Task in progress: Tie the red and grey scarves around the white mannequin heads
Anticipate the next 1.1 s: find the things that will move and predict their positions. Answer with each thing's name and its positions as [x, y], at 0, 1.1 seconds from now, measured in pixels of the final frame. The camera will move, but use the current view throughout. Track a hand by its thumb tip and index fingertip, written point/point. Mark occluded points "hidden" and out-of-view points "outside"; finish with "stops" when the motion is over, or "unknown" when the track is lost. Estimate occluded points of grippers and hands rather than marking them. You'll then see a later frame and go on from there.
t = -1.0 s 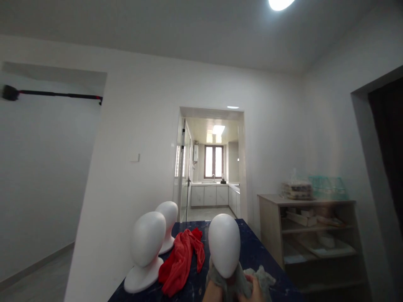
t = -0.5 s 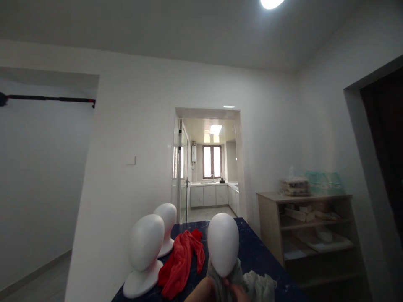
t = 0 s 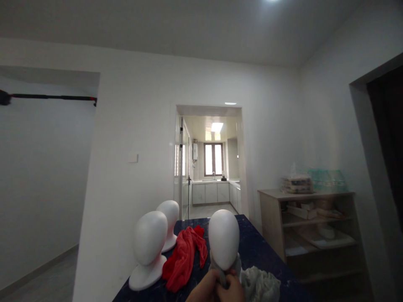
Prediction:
grey scarf: [246, 280] [224, 285]
left hand: [241, 275]/[243, 275] [216, 263]/[215, 267]
right hand: [219, 284]/[219, 285] [242, 282]/[239, 279]

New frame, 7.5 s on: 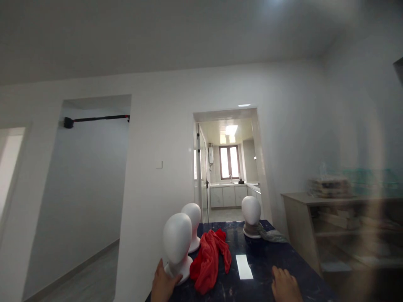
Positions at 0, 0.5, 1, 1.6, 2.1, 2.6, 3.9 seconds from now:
white mannequin head: [178, 245] [178, 244] [204, 249] [239, 256] stops
light red silky scarf: [209, 260] [209, 260] [209, 260] [209, 260] [211, 252] [200, 249] [175, 259]
left hand: [175, 272]/[164, 260] [180, 260]/[171, 254] unknown
right hand: [277, 280]/[269, 270] [278, 280]/[271, 272] [277, 277]/[272, 272] [278, 279]/[273, 274] [278, 278]/[273, 271] [278, 279]/[274, 275] [213, 220]/[212, 221]

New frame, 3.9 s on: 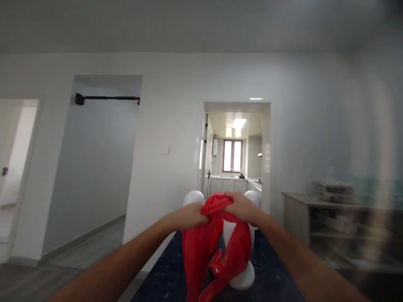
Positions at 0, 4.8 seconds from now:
light red silky scarf: [213, 231] [246, 271]
left hand: [208, 222]/[209, 223] [234, 276]/[233, 272]
right hand: [222, 207]/[220, 207] [250, 287]/[244, 266]

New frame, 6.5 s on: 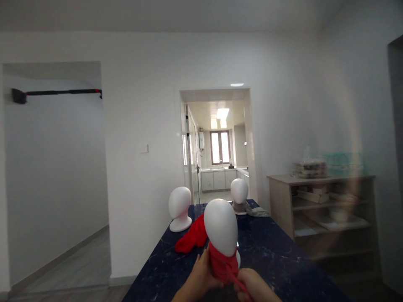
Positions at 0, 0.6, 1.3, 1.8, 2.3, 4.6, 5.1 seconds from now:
white mannequin head: [222, 231] [222, 232] [223, 232] [223, 233] [224, 232] [248, 206] [247, 204]
light red silky scarf: [225, 268] [232, 266] [237, 262] [240, 261] [264, 261] [255, 224] [257, 224]
bright red scarf: [192, 236] [192, 236] [192, 236] [192, 236] [192, 236] [192, 236] [199, 228]
right hand: [234, 280]/[233, 284] [249, 278]/[250, 286] [264, 270]/[271, 283] [263, 258]/[253, 246] [225, 263]/[229, 245] [257, 223]/[256, 218] [269, 235]/[270, 233]

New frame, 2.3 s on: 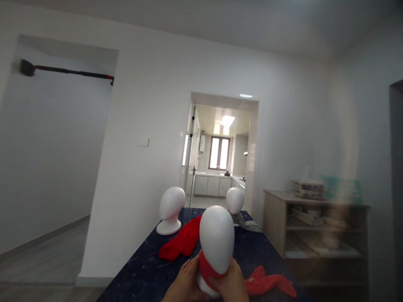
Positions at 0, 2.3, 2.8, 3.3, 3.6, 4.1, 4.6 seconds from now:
white mannequin head: [217, 244] [243, 218] stops
light red silky scarf: [255, 284] [248, 238] [251, 239] [254, 241] stops
bright red scarf: [183, 240] [183, 240] [189, 235] [192, 237] [193, 245] [189, 265] [189, 261]
right hand: [213, 279]/[220, 258] [250, 239]/[250, 232] [262, 253]/[263, 252] unknown

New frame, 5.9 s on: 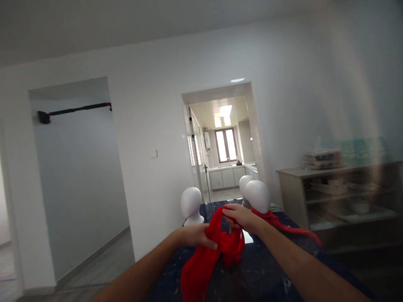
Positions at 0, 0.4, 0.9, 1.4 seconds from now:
bright red scarf: [211, 250] [209, 254] [225, 241] [274, 168]
left hand: [217, 251]/[219, 245] [221, 215]/[219, 219] [205, 213]/[208, 211] [216, 178]/[218, 177]
right hand: [221, 211]/[225, 217] [226, 248]/[216, 235] [245, 261]/[238, 253] unknown

